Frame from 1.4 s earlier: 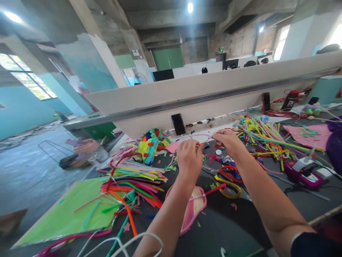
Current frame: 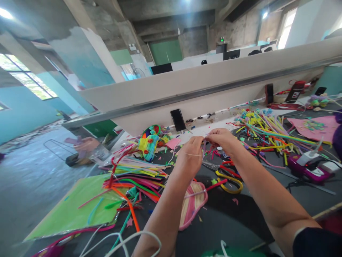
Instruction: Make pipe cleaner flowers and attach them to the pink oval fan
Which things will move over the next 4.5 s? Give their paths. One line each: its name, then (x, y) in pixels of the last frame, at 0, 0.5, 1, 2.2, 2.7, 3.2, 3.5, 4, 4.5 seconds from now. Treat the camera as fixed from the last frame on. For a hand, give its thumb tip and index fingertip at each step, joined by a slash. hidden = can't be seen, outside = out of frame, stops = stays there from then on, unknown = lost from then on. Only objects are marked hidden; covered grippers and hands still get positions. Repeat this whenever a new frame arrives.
lilac pipe cleaner with thin wire: (205, 141) (198, 140) (195, 130) (213, 156) (213, 153) (196, 147) (197, 141) (191, 135) (199, 147)
left hand: (201, 148)/(207, 140) (203, 140)/(203, 142) (205, 142)/(203, 139) (209, 144)/(207, 148) (205, 146)/(209, 144) (206, 143)/(206, 145) (208, 145)/(206, 149) (207, 143)/(205, 149) (206, 143)/(206, 144)
right hand: (206, 138)/(209, 141) (205, 138)/(208, 141) (209, 134)/(213, 137) (208, 141)/(210, 143) (209, 140)/(213, 142) (205, 142)/(211, 142) (207, 145)/(210, 145) (209, 143)/(210, 144) (209, 139)/(210, 141)

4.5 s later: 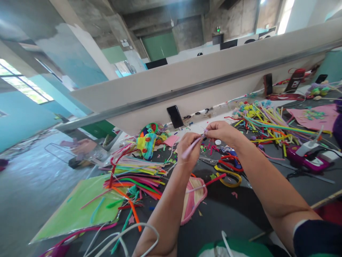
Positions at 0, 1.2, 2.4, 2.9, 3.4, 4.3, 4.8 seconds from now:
lilac pipe cleaner with thin wire: (194, 143) (190, 125) (208, 154) (192, 139) (193, 139) (205, 137) (203, 154)
right hand: (204, 135)/(206, 136) (204, 135)/(208, 138) (205, 138)/(208, 140) (204, 137)/(206, 139) (204, 142)/(206, 142) (206, 138)/(208, 138) (207, 130)/(204, 134)

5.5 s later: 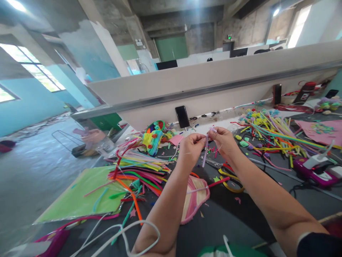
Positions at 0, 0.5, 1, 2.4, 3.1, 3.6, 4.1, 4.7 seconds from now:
lilac pipe cleaner with thin wire: (206, 146) (210, 153) (210, 150) (212, 134) (211, 153) (213, 149) (205, 137) (201, 131)

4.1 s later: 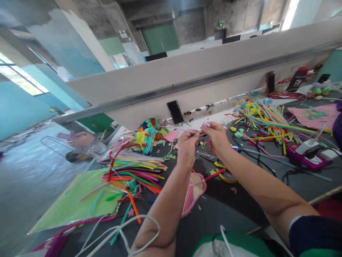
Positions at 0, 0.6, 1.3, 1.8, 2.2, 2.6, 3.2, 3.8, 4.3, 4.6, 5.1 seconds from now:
lilac pipe cleaner with thin wire: (196, 131) (192, 126) (205, 142) (205, 138) (205, 137) (204, 135) (194, 132) (196, 129) (205, 129) (205, 143) (205, 130)

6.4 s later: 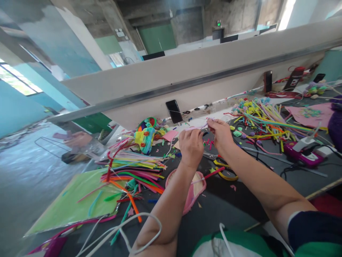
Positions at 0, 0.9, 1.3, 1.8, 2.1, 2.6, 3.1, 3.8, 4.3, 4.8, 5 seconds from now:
lilac pipe cleaner with thin wire: (198, 128) (203, 128) (200, 143) (196, 139) (202, 125) (199, 134) (198, 130) (189, 123) (193, 125) (202, 135) (202, 136)
left hand: (202, 134)/(201, 131) (198, 132)/(200, 132) (201, 134)/(199, 139) (196, 130)/(197, 131) (198, 132)/(201, 124) (199, 133)/(202, 130) (199, 133)/(197, 135) (198, 132)/(198, 127) (197, 133)/(200, 129) (200, 132)/(200, 135) (201, 133)/(200, 136)
right hand: (207, 120)/(211, 125) (203, 124)/(208, 128) (201, 126)/(205, 129) (198, 126)/(202, 129) (203, 121)/(206, 127) (202, 124)/(205, 128) (198, 128)/(200, 131) (201, 123)/(205, 129) (202, 122)/(205, 128) (204, 126)/(204, 129) (202, 127)/(203, 130)

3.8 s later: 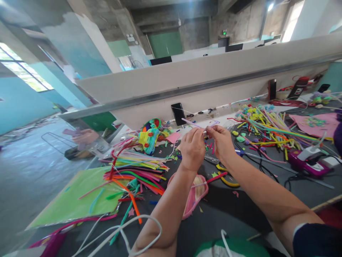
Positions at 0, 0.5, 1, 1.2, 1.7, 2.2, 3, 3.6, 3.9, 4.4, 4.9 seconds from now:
lilac pipe cleaner with thin wire: (196, 126) (199, 129) (207, 139) (207, 139) (205, 130) (206, 144) (203, 138) (199, 127) (197, 126) (207, 130) (204, 141)
left hand: (203, 136)/(204, 130) (203, 137)/(205, 133) (205, 136)/(205, 139) (206, 136)/(205, 140) (200, 135)/(202, 135) (203, 137)/(204, 141) (202, 135)/(203, 136) (203, 134)/(201, 135) (204, 135)/(205, 130) (202, 135)/(204, 132) (205, 136)/(203, 140)

